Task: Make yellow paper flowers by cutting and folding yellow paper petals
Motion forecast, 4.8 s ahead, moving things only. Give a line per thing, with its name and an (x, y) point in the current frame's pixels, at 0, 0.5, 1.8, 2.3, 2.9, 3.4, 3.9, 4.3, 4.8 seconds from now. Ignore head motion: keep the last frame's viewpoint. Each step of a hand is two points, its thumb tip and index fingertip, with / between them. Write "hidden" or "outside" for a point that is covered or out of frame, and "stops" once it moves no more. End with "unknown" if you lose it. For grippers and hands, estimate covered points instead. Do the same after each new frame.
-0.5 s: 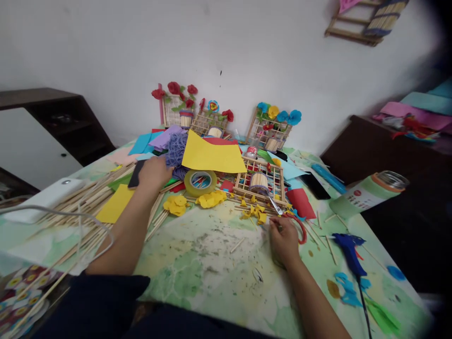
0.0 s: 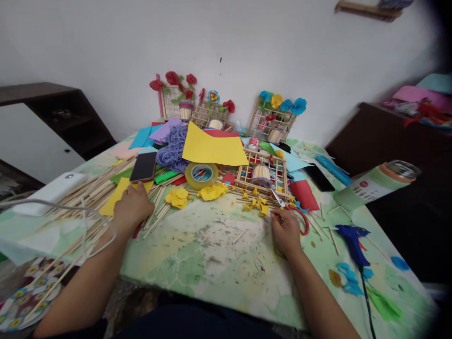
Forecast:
small yellow paper sheet: (120, 195) (157, 174) (223, 237) (221, 229) stops
left hand: (150, 200)/(143, 185) (150, 185)/(155, 177) (211, 251)/(222, 250) (211, 233)/(202, 241) (212, 234)/(202, 241) (210, 230)/(203, 235) (210, 230)/(214, 214) (211, 250)/(225, 243) (216, 269)/(223, 248)
right hand: (273, 214)/(270, 213) (272, 214)/(269, 213) (239, 250)/(239, 256) (233, 229)/(240, 237) (234, 232)/(236, 222) (233, 230)/(237, 217) (233, 232)/(237, 218) stops

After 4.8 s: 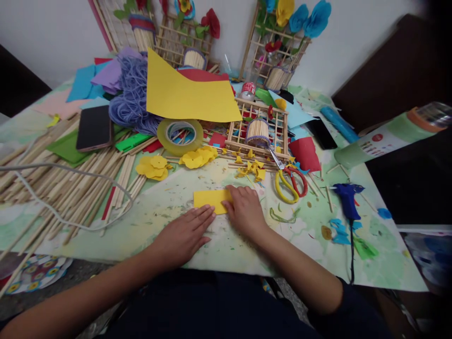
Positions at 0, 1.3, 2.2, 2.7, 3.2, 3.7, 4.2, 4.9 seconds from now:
small yellow paper sheet: (212, 201) (213, 202) (227, 180) (215, 173) (209, 167) (212, 170) (224, 193) (225, 200)
red and yellow scissors: (285, 176) (285, 176) (285, 176) (285, 172) (287, 175) (268, 181) (285, 173) (288, 180)
left hand: (210, 239)/(216, 218) (194, 232)/(204, 217) (236, 179)/(237, 171) (218, 169)/(223, 164) (212, 164)/(215, 155) (218, 170)/(216, 160) (225, 194)/(229, 174) (224, 201)/(230, 193)
right hand: (225, 202)/(227, 188) (226, 242)/(227, 205) (236, 182)/(231, 189) (289, 185)/(291, 174) (287, 182)/(302, 168) (267, 185)/(272, 166) (285, 179)/(293, 167) (232, 206)/(232, 211)

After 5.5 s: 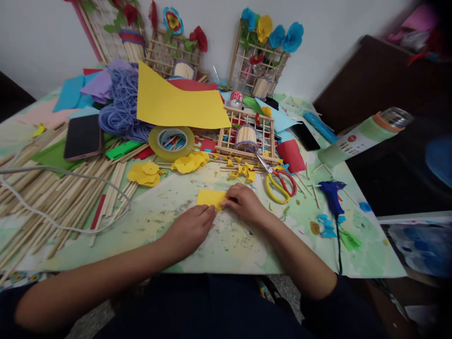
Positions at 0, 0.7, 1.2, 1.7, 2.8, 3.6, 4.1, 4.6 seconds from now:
small yellow paper sheet: (212, 200) (211, 199) (219, 209) (221, 216) (218, 197) (208, 187) (212, 192) (209, 190)
left hand: (215, 226)/(220, 218) (212, 224)/(216, 215) (219, 201)/(214, 211) (224, 208)/(218, 212) (214, 184)/(213, 184) (214, 184)/(217, 182) (220, 192)/(225, 191) (215, 189)/(216, 184)
right hand: (220, 202)/(227, 204) (222, 201)/(225, 202) (233, 193)/(231, 197) (225, 203)/(230, 201) (228, 201)/(234, 203) (224, 203)/(230, 205) (226, 202)/(232, 212) (280, 180)/(283, 176)

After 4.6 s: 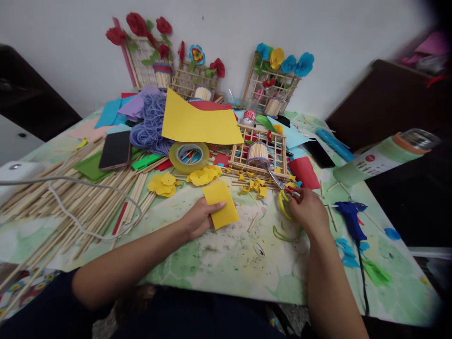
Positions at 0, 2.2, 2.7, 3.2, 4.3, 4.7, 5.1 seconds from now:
small yellow paper sheet: (221, 204) (200, 184) (208, 187) (209, 188) (215, 194) stops
red and yellow scissors: (286, 195) (248, 231) (248, 229) (250, 229) stops
left hand: (227, 204)/(229, 199) (203, 183)/(205, 174) (218, 197)/(219, 184) (218, 198)/(219, 190) (226, 206)/(227, 201) (228, 206)/(228, 202) (216, 195)/(220, 187)
right hand: (293, 198)/(296, 193) (257, 227)/(232, 229) (256, 226)/(233, 224) (260, 224)/(232, 223) (260, 228)/(231, 222) (258, 227)/(231, 224) (256, 228)/(232, 223)

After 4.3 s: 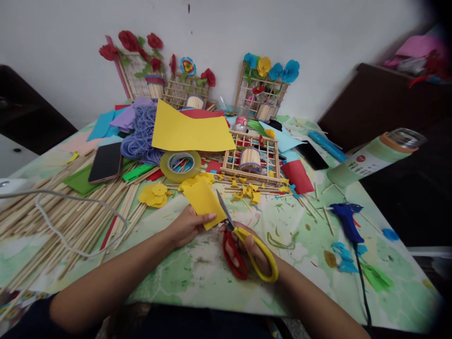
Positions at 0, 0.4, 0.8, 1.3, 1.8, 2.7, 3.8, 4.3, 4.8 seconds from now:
small yellow paper sheet: (205, 202) (205, 203) (205, 202) (203, 215) (209, 224) (210, 234) (218, 211) (227, 208) (226, 220)
red and yellow scissors: (240, 239) (240, 240) (240, 237) (237, 243) (238, 245) (236, 247) (263, 202) stops
yellow paper rectangle: hidden hidden hidden hidden hidden hidden hidden (200, 190) (175, 172)
left hand: (216, 215)/(218, 209) (218, 215)/(219, 210) (205, 205)/(210, 195) (197, 196)/(196, 198) (204, 206)/(203, 209) (208, 214)/(204, 218) (204, 200)/(198, 193) (191, 187)/(188, 185) (215, 233)/(220, 219)
right hand: (248, 237)/(221, 232) (246, 237)/(222, 234) (244, 237)/(222, 233) (239, 246)/(218, 239) (240, 243)/(231, 254) (237, 248)/(228, 254) (243, 216)/(248, 203) (240, 215)/(241, 219) (234, 229)/(231, 235)

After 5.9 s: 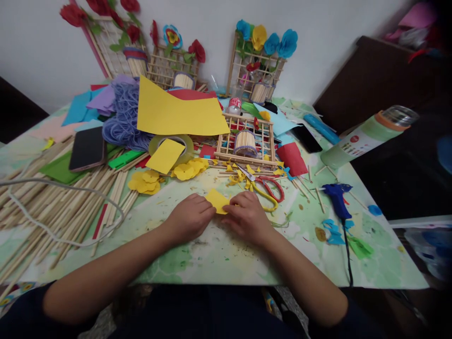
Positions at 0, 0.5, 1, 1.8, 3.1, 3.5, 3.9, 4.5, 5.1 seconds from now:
left hand: (213, 214)/(213, 215) (211, 212)/(217, 213) (214, 218)/(215, 219) (211, 218)/(212, 219) (212, 203)/(204, 208) (211, 203)/(203, 208) (211, 202)/(204, 205) (211, 219)/(219, 210) (204, 223)/(208, 210)
right hand: (225, 217)/(223, 212) (232, 213)/(227, 217) (224, 216)/(229, 213) (237, 212)/(228, 207) (227, 202)/(234, 208) (225, 201)/(235, 207) (225, 201)/(234, 206) (224, 203)/(230, 190) (221, 234)/(229, 201)

